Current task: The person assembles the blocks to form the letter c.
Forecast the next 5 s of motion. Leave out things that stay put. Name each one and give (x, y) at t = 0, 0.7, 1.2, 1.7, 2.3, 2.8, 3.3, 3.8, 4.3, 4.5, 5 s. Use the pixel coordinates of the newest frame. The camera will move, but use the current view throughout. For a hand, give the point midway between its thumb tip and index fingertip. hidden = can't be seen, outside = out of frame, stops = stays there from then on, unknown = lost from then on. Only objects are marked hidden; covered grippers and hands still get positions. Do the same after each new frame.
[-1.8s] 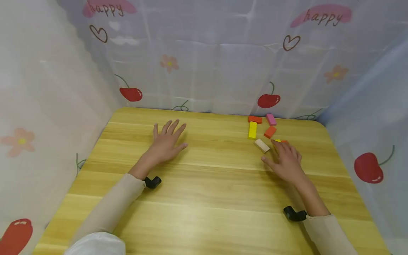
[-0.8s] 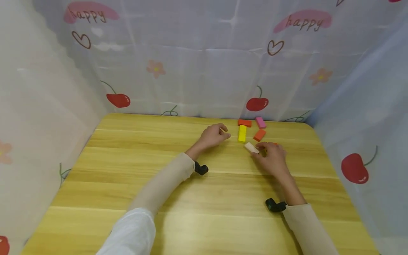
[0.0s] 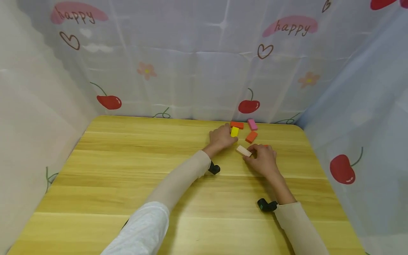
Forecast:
long yellow block: (235, 132) (233, 133) (227, 135) (213, 137) (199, 141) (181, 143) (167, 146) (161, 149) (160, 150) (160, 151) (161, 154)
cream wooden block: (244, 152) (242, 151) (239, 149) (233, 145) (226, 142) (214, 141) (202, 141) (192, 142) (187, 142) (185, 142) (183, 141)
left hand: (236, 135) (232, 138) (226, 138) (212, 140) (197, 145) (181, 147) (167, 150) (161, 153) (160, 155) stops
right hand: (248, 154) (247, 153) (243, 150) (238, 146) (230, 144) (218, 142) (207, 143) (197, 143) (191, 143) (189, 142) (187, 140)

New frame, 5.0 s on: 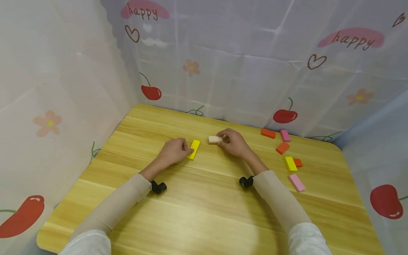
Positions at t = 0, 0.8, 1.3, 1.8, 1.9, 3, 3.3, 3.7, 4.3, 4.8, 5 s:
cream wooden block: (215, 140) (208, 138) (205, 137) stops
right hand: (219, 140) (212, 137) (209, 136) (207, 136) (207, 136) (239, 133) (254, 133) (267, 132) (273, 134) stops

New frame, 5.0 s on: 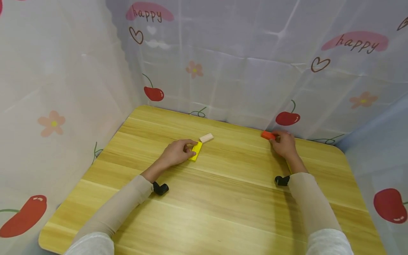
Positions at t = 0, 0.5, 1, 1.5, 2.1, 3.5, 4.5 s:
red-orange block: (268, 135) (260, 135) (251, 137) (244, 138) (236, 138) (223, 137) (221, 136)
right hand: (273, 137) (266, 136) (256, 137) (248, 137) (240, 138) (227, 136) (224, 137)

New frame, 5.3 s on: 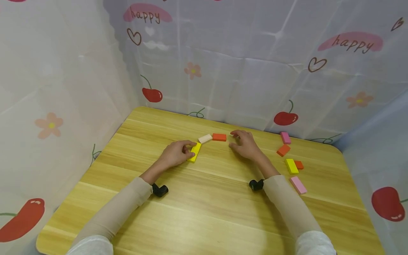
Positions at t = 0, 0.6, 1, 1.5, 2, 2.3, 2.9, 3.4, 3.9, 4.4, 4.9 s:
orange block: (284, 150) (284, 150) (283, 150) (283, 150) (280, 149) (280, 148) (277, 147) (273, 147) (267, 146) (259, 145) (252, 144)
right hand: (232, 138) (261, 144) (278, 146) (286, 148) (284, 149) (284, 150) (281, 148) (277, 149) (271, 148) (263, 147) (257, 145)

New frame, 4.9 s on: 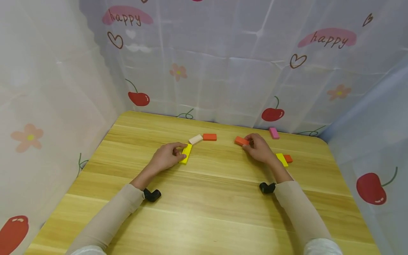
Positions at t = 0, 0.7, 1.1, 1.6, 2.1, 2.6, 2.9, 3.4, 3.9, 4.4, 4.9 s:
orange block: (242, 142) (235, 140) (231, 140) (227, 140) stops
right hand: (246, 143) (240, 141) (236, 141) (231, 140) (229, 140) (228, 140) (228, 140) (228, 140) (239, 143) (270, 152) (283, 161)

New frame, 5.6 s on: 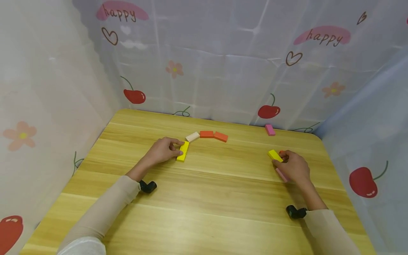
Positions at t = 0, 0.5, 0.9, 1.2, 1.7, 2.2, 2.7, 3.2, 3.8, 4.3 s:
thick yellow block: (275, 156) (273, 155) (267, 155) (262, 155) (255, 155) (249, 156) (242, 155) (233, 156) (220, 159) (209, 163)
right hand: (278, 159) (276, 158) (271, 158) (267, 158) (259, 158) (252, 158) (245, 158) (236, 160) (223, 162) (212, 166)

